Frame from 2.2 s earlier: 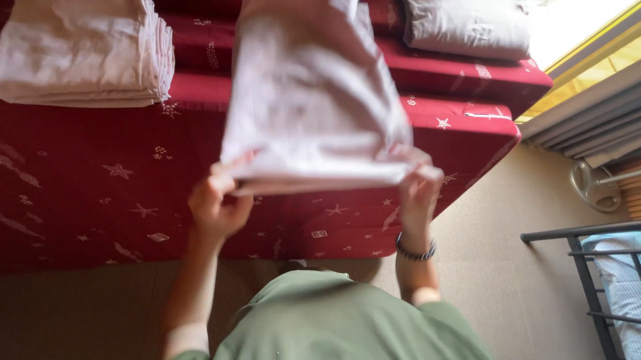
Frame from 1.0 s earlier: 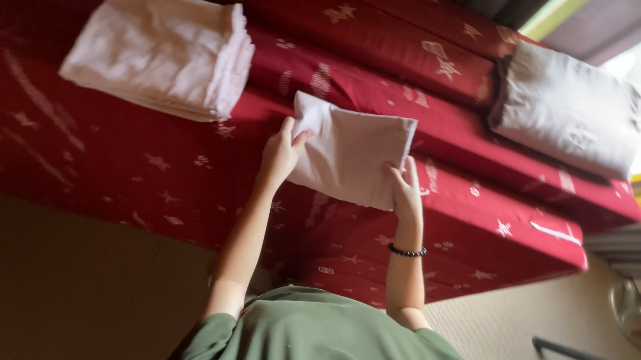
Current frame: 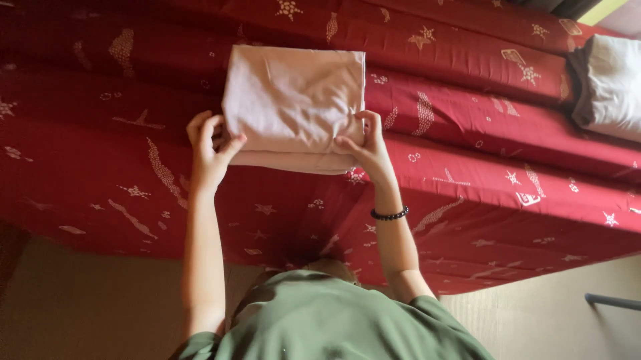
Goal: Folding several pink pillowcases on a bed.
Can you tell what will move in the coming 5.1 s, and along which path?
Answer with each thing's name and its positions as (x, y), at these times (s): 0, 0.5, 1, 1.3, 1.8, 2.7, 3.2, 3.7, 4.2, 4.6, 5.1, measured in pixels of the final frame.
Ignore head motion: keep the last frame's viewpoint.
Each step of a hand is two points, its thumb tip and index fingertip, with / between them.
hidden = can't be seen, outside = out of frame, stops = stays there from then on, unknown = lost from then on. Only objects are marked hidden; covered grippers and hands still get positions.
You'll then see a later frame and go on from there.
pink pillowcase: (295, 102) (303, 108) (296, 113) (296, 110) (295, 117) hidden hidden hidden hidden hidden hidden
left hand: (244, 136)/(225, 119) (233, 145)/(216, 138) (231, 104)/(226, 94) (285, 103)/(267, 78) (284, 121)/(274, 106) outside outside outside outside outside outside
right hand: (343, 136)/(358, 113) (362, 145)/(366, 134) (393, 121)/(401, 96) (314, 113)/(333, 85) (375, 132)/(373, 117) outside outside outside outside outside outside

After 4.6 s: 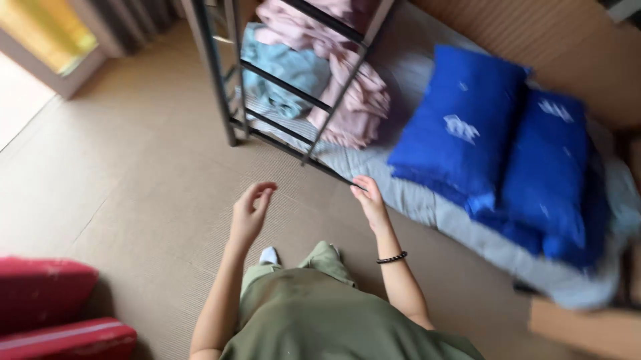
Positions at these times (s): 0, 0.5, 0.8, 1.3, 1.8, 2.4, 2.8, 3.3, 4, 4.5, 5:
pink pillowcase: (356, 98) (343, 100) (329, 101) (340, 114) (360, 128) (311, 236) (313, 203) (358, 234) (336, 232) (318, 354) outside
pink pillowcase: hidden hidden hidden hidden hidden (358, 112) (359, 180) (381, 235) (353, 230) (318, 358) outside
bunch of pink pillowcases: hidden hidden hidden hidden hidden hidden (361, 107) (354, 128) (351, 233) outside outside
left hand: (269, 189)/(272, 185) (250, 245)/(248, 239) (280, 268)/(275, 264) (325, 202)/(325, 198) (358, 166)/(352, 166) (322, 234)/(323, 228) (342, 196)/(350, 188) (346, 238)/(341, 237) (346, 244)/(346, 233) (337, 328)/(331, 314) outside
right hand: (354, 188)/(357, 176) (336, 116)/(332, 110) (325, 100)/(327, 90) (349, 116)/(354, 112) (370, 154)/(381, 151) (363, 125)/(364, 124) (383, 205)/(374, 199) (364, 142)/(361, 144) (394, 259)/(387, 248) (374, 342)/(362, 335) outside

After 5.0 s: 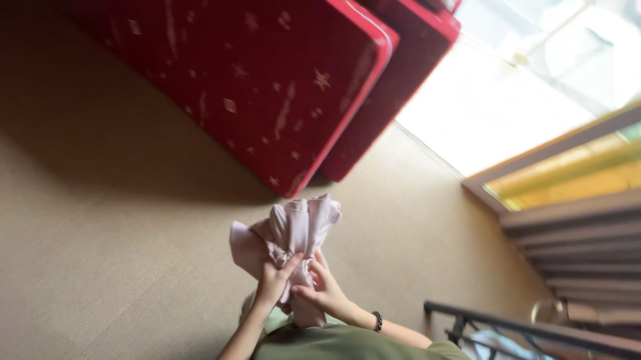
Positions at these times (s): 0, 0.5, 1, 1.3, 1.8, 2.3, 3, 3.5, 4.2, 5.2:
pink pillowcase: (275, 245) (208, 131) outside outside outside outside (249, 16) (254, 13) (276, 61) (238, 15)
pink pillowcase: (298, 235) (223, 106) outside outside stops
bunch of pink pillowcases: (301, 245) (212, 102) outside outside outside stops
left hand: (298, 257)/(298, 260) (234, 133)/(235, 131) (345, 13)/outside (310, 7)/outside (318, 10)/outside outside outside (273, 52)/(269, 32) (238, 31)/(240, 37) outside
right hand: (297, 289)/(298, 265) (235, 162)/(245, 134) (376, 54)/(379, 46) (376, 69)/(385, 68) (330, 19)/(331, 6) (300, 11)/outside (332, 49)/(335, 31) (285, 28)/(301, 3) (374, 42)/(381, 29) (308, 95)/(310, 89)

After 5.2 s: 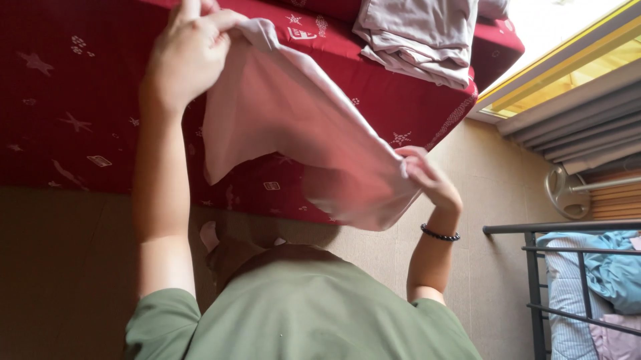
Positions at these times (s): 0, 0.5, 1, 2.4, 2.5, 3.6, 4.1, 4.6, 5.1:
pink pillowcase: (306, 130) (372, 106) (314, 158) (295, 161) (300, 161) (260, 72) (258, 91) (272, 96) (301, 112)
left hand: (224, 37)/(244, 26) (296, 41)/(282, 4) (176, 129)/(202, 123) (176, 131)/(180, 132) (162, 114)/(164, 113) (85, 10)/outside (87, 9)/outside (104, 15)/outside (129, 21)/outside
right hand: (405, 174)/(398, 163) (385, 187)/(371, 184) (446, 166)/(446, 143) (420, 172)/(416, 168) (455, 168)/(452, 156) (454, 74)/(450, 61) (460, 67)/(459, 73) (469, 87)/(478, 74) (507, 115)/(532, 102)

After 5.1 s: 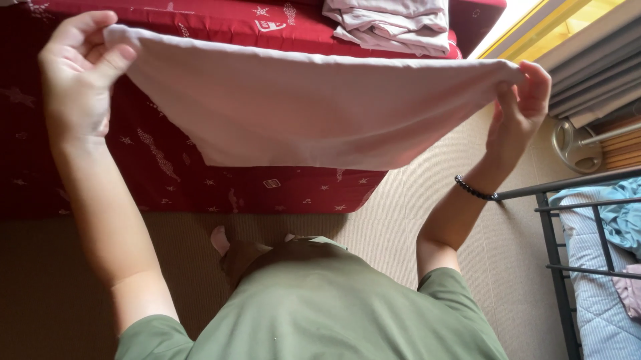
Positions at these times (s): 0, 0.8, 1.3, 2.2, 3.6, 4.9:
pink pillowcase: (306, 108) (308, 132) (312, 158) (342, 164) (287, 91) outside
left hand: (128, 41)/(110, 14) (124, 57)/(120, 61) (320, 110)/(316, 101) (306, 150)/(319, 122) (217, 54)/(220, 27) unknown
right hand: (504, 83)/(527, 67) (497, 104)/(493, 103) (335, 106)/(337, 96) (390, 115)/(392, 107) (359, 43)/(358, 39) outside

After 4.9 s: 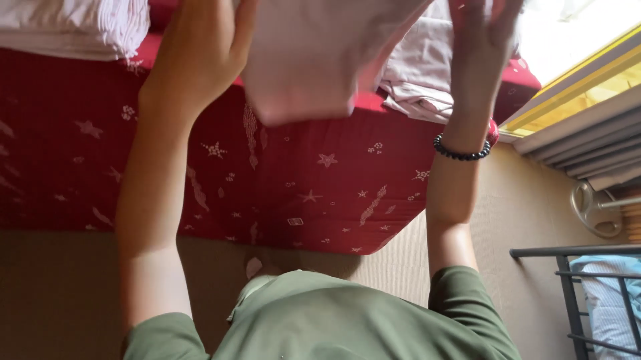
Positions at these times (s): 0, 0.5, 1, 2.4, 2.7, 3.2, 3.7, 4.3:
pink pillowcase: (311, 55) (297, 117) (306, 76) (123, 33) (139, 66) (66, 33) (118, 52) (118, 52)
right hand: (455, 7)/outside (372, 192)/(368, 185) (396, 96)/(408, 86) (192, 1)/(187, 13) (197, 47)/(206, 46) (243, 93)/(244, 85) (364, 118)/(365, 113) (484, 22)/(491, 8)

